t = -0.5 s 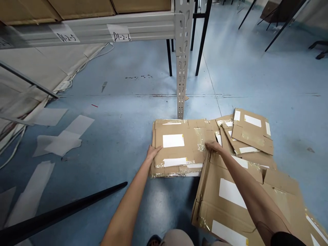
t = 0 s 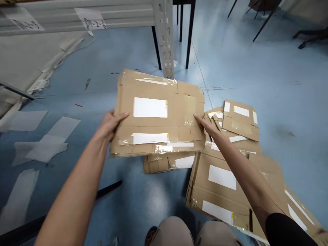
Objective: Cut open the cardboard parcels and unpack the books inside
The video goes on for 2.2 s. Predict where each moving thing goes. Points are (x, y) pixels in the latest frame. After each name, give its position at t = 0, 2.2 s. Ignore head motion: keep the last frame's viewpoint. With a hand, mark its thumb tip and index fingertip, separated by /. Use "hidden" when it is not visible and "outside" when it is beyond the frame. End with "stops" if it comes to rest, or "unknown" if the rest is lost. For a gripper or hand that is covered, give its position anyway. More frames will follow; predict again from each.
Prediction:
flattened cardboard boxes with white labels: (159, 115) (232, 179)
flattened taped carton with white labels: (168, 163) (176, 143)
left hand: (131, 114)/(125, 112) (157, 150)/(151, 148)
right hand: (195, 114)/(200, 113) (217, 150)/(219, 145)

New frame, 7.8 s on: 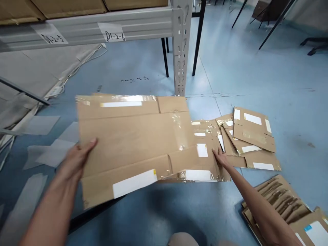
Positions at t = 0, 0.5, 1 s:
large plain flattened carton: (136, 145) (184, 151) (199, 152)
left hand: (98, 141)/(98, 141) (156, 143)/(157, 144) (164, 144)/(166, 143)

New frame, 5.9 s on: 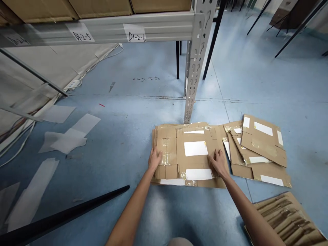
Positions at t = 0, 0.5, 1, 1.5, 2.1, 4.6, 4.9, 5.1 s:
left hand: (160, 151)/(156, 146) (161, 176)/(152, 165) unknown
right hand: (209, 154)/(214, 149) (211, 162)/(210, 151) unknown

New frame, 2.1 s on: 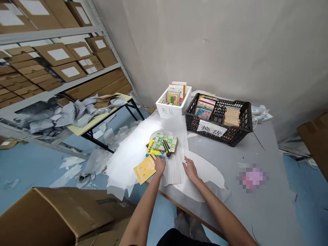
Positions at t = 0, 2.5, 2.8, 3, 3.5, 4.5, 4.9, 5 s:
black book: hidden (161, 132) (158, 132) (162, 129) (206, 149) (195, 141) stops
yellow and blue cartoon book: (153, 150) (153, 150) (153, 150) (153, 150) (153, 150) (160, 148) (159, 147) (159, 143)
left hand: (163, 157)/(161, 157) (159, 145)/(157, 144) (161, 144)/(160, 145) (166, 143)/(166, 143) (174, 153)/(173, 148) (152, 151)/(150, 150) (150, 147)/(148, 148) (150, 142)/(149, 143)
right hand: (184, 163)/(183, 157) (180, 142)/(182, 137) (170, 142)/(172, 139) (179, 142)/(180, 142) (216, 163)/(221, 163) (172, 158)/(173, 153) (165, 157)/(169, 151) (165, 155)/(171, 148)

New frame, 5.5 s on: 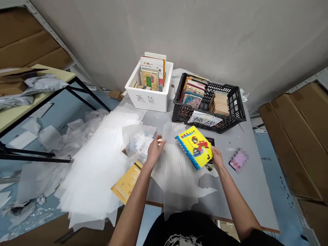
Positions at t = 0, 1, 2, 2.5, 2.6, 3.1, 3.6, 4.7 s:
yellow and blue cartoon book: (195, 147) (204, 138) stops
orange book: (128, 183) (131, 181) (207, 155) stops
white foam sheet: (139, 140) (139, 140) (146, 148) (136, 155) (149, 161) (178, 186) (181, 176) (155, 162)
ribbed white foam sheet: (178, 167) (178, 167) (178, 167) (178, 167) (178, 167) (178, 167) hidden (156, 162)
left hand: (163, 141)/(160, 137) (126, 174)/(122, 177) (132, 156)/(131, 157) (132, 141)/(134, 143) (142, 141)/(145, 141) (163, 156)/(163, 158) (166, 161)/(167, 160) (133, 164)/(134, 161)
right hand: (210, 145)/(206, 147) (164, 172)/(161, 168) (173, 158)/(174, 151) (168, 156)/(166, 155) (170, 152)/(163, 155) (203, 146)/(189, 147) (186, 143)/(185, 143) (168, 161)/(167, 152)

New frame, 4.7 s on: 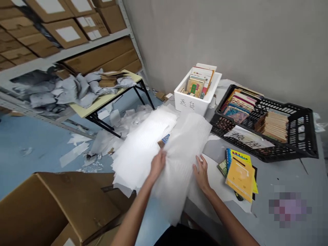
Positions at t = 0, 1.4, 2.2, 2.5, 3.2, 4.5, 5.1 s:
blue and white textbooks: (164, 141) (176, 149) (187, 148) (188, 148) (177, 146) (199, 177) (199, 177)
white foam sheet: (182, 161) (143, 144) stops
torn white foam sheet: (163, 163) (163, 163) (163, 163) (163, 163) (163, 163) (178, 151) (181, 148)
right hand: (194, 165)/(195, 156) (182, 146)/(189, 141) (196, 149)/(195, 149) (196, 145)/(192, 145) (176, 163)/(177, 149) (189, 139)/(188, 139) (203, 135)/(204, 138)

